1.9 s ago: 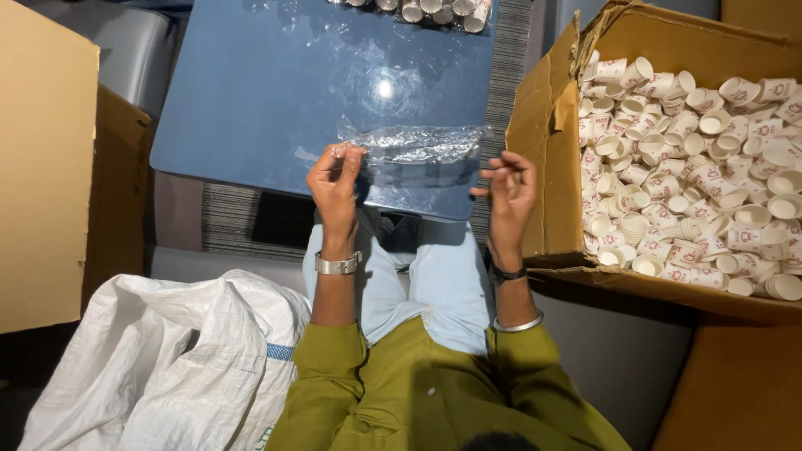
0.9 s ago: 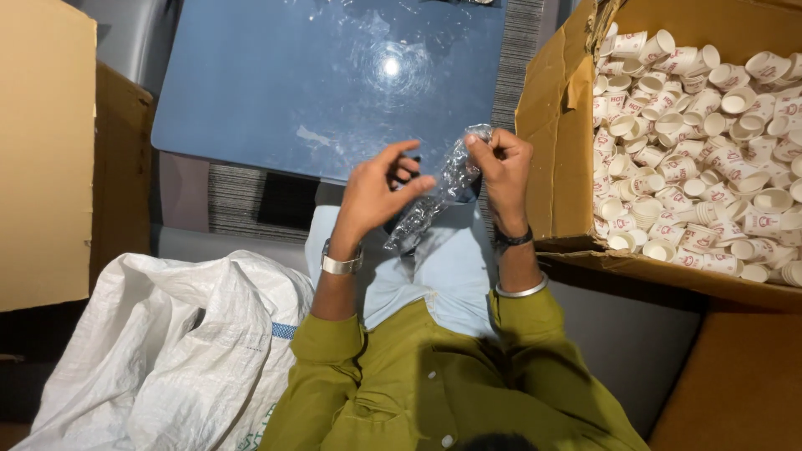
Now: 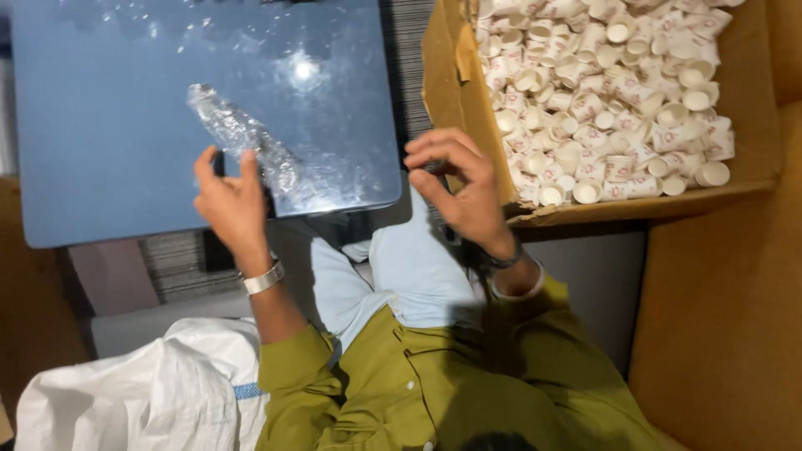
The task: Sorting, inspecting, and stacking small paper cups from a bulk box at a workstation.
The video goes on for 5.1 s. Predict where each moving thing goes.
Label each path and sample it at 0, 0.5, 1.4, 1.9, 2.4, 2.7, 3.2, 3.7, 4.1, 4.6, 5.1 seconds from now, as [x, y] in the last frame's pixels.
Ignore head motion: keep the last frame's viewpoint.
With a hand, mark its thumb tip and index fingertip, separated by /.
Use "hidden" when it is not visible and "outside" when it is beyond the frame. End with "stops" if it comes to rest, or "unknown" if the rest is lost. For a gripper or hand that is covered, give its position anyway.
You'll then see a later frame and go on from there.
short stack of paper cups: hidden hidden hidden [586, 143] [581, 179] [580, 201] [437, 195] [329, 175] [325, 175] [324, 179] [322, 182]
printed paper cup pile: hidden hidden hidden hidden hidden hidden hidden hidden [353, 142] [339, 154] [339, 154]
left hand: [250, 153]/[218, 150] [286, 137]/[241, 123] [264, 141]/[218, 123] [268, 150]/[213, 139] [553, 230]/[542, 217] [537, 258]/[531, 239] [434, 218]/[412, 156] [342, 173]/[336, 152] [338, 171]/[329, 151] [336, 180]/[333, 157] [339, 182]/[316, 160]
right hand: [416, 169]/[415, 157] [540, 159]/[529, 108] [573, 177]/[557, 155] [578, 162]/[588, 130] [572, 195]/[593, 168] [570, 208]/[591, 187] [437, 215]/[456, 171] [353, 178]/[349, 172] [378, 147]/[365, 140] [348, 183]/[344, 175] [377, 157]/[355, 148]

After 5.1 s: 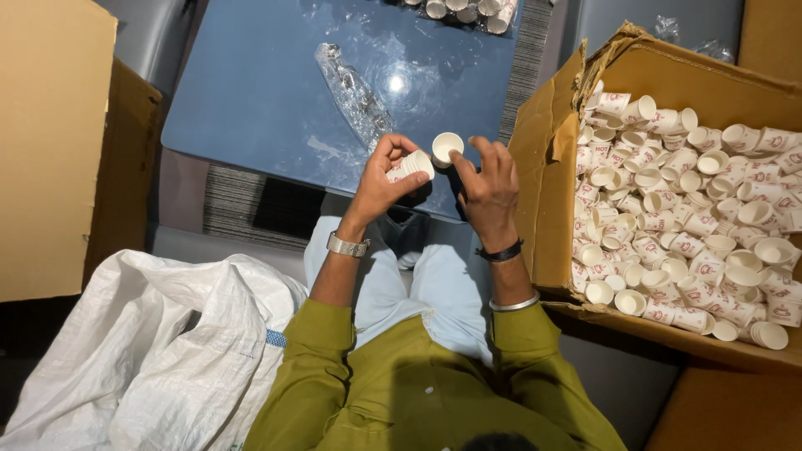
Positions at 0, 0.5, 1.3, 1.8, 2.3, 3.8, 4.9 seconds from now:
left hand: [426, 175]/[414, 147] [422, 173]/[415, 151] [419, 171]/[414, 150] [417, 172]/[414, 150] [414, 169]/[410, 146] [409, 169]/[412, 138] [387, 159]/[415, 146]
right hand: [468, 169]/[455, 152] [450, 169]/[454, 165] [422, 183]/[424, 174] [422, 179]/[425, 172] [454, 163]/[448, 154] [460, 149]/[463, 143] [462, 164]/[452, 140]

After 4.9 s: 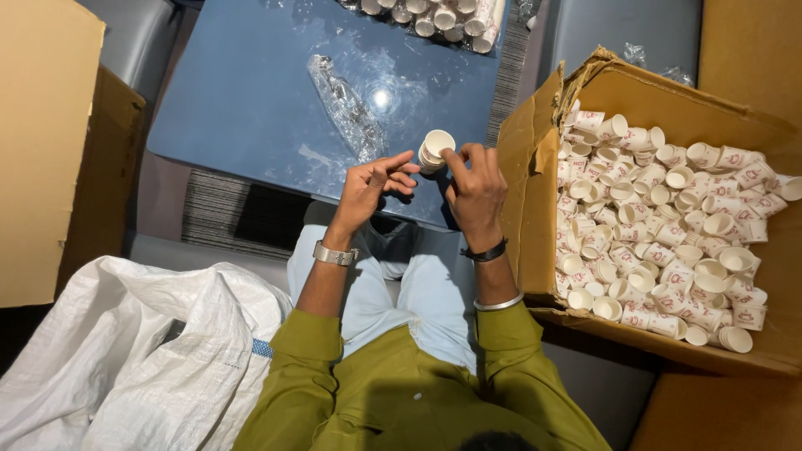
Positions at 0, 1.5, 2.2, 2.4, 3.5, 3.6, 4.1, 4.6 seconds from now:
short stack of paper cups: hidden hidden [606, 231] [642, 219] [475, 213] [452, 210] [391, 163] [394, 159]
left hand: [381, 166]/[408, 154] [403, 141]/[429, 157] [410, 141]/[430, 154] [409, 142]/[430, 154] [484, 225]/[485, 189] [465, 213]/[471, 192] [389, 156]/[393, 144] [394, 153]/[398, 139]
right hand: [454, 172]/[444, 148] [580, 260]/[584, 216] [606, 259]/[597, 223] [631, 248]/[634, 201] [484, 239]/[492, 201] [465, 222]/[474, 196] [439, 125]/[452, 120] [445, 151]/[430, 122]

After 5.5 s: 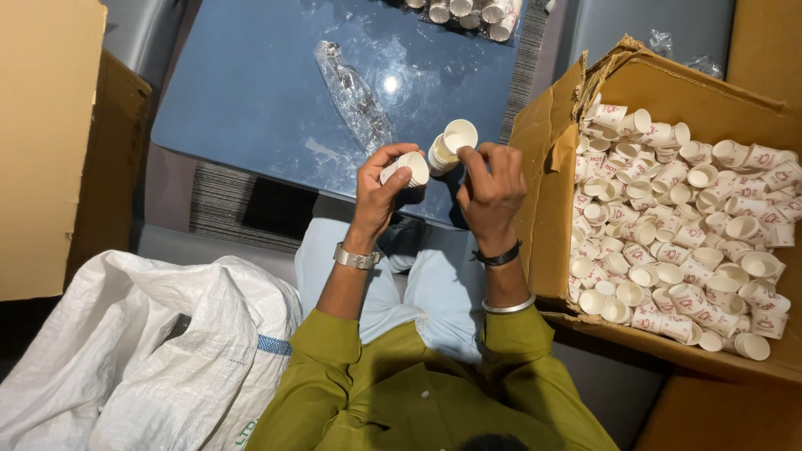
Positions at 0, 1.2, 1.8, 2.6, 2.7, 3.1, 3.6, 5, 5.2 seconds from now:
right hand: [473, 166]/[465, 149] [444, 168]/[440, 155] [425, 178]/[429, 169] [450, 162]/[446, 153] [434, 172]/[436, 157] [446, 165]/[449, 159] [461, 162]/[453, 151] [473, 185]/[479, 160] [533, 236]/[554, 205]

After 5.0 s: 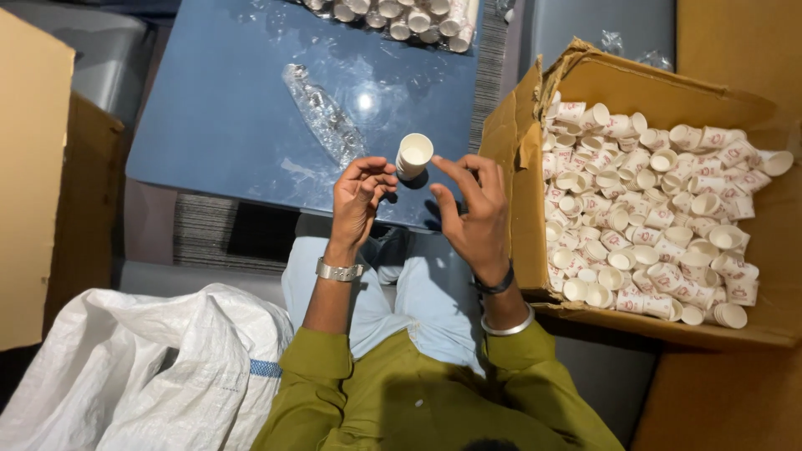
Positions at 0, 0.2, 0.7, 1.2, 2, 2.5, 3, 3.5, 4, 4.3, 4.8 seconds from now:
thick stack of paper cups: hidden hidden hidden hidden hidden [558, 221] [651, 191] [385, 252] [314, 212] [311, 202] [313, 203]
white paper cup with red print: hidden hidden hidden hidden hidden hidden hidden hidden [311, 192] [303, 179] [342, 153]
white paper cup with red print: hidden hidden hidden hidden hidden hidden [628, 156] [383, 202] [313, 170] [305, 162] [302, 166]
white paper cup with red print: hidden hidden hidden hidden hidden hidden hidden [415, 223] [371, 201] [350, 191] [338, 180]
left hand: [368, 182]/[382, 160] [367, 180]/[380, 159] [364, 173]/[377, 153] [369, 173]/[382, 157] [370, 174]/[380, 163] [369, 179]/[378, 169] [374, 188]/[382, 172] [339, 235]/[373, 180] [284, 188]/[307, 163] stops
right hand: [437, 186]/[438, 162] [498, 226]/[512, 194] [555, 224]/[563, 196] [546, 224]/[562, 197] [538, 231]/[541, 205] [569, 226]/[556, 208] [648, 199]/[652, 167] [382, 258]/[388, 222] [337, 220]/[327, 171] [336, 210]/[343, 178] [342, 197]/[340, 189]

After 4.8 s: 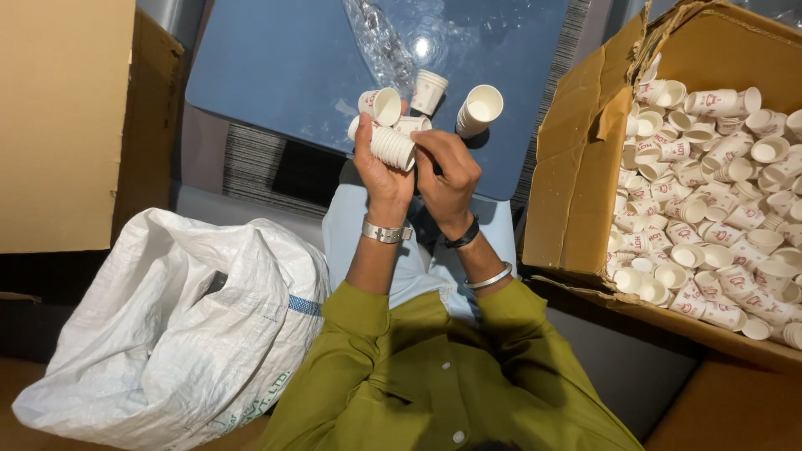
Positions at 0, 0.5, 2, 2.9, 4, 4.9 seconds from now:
thick stack of paper cups: [386, 145] [387, 142] [415, 135] [412, 147] [429, 152] [425, 151]
white paper cup with red print: [380, 105] [384, 101] [411, 103] stops
white paper cup with red print: [412, 127] [411, 120] [442, 113] stops
left hand: [360, 119]/[382, 97] [373, 118]/[375, 98] [392, 147]/[398, 111] [429, 159]/[419, 120] [440, 154]/[443, 128] [431, 146]/[439, 123]
right hand: [418, 144]/[417, 135] [409, 159]/[414, 149] [433, 154]/[435, 147] [478, 155]/[481, 146] [492, 142]/[493, 133] [464, 143]/[467, 143]

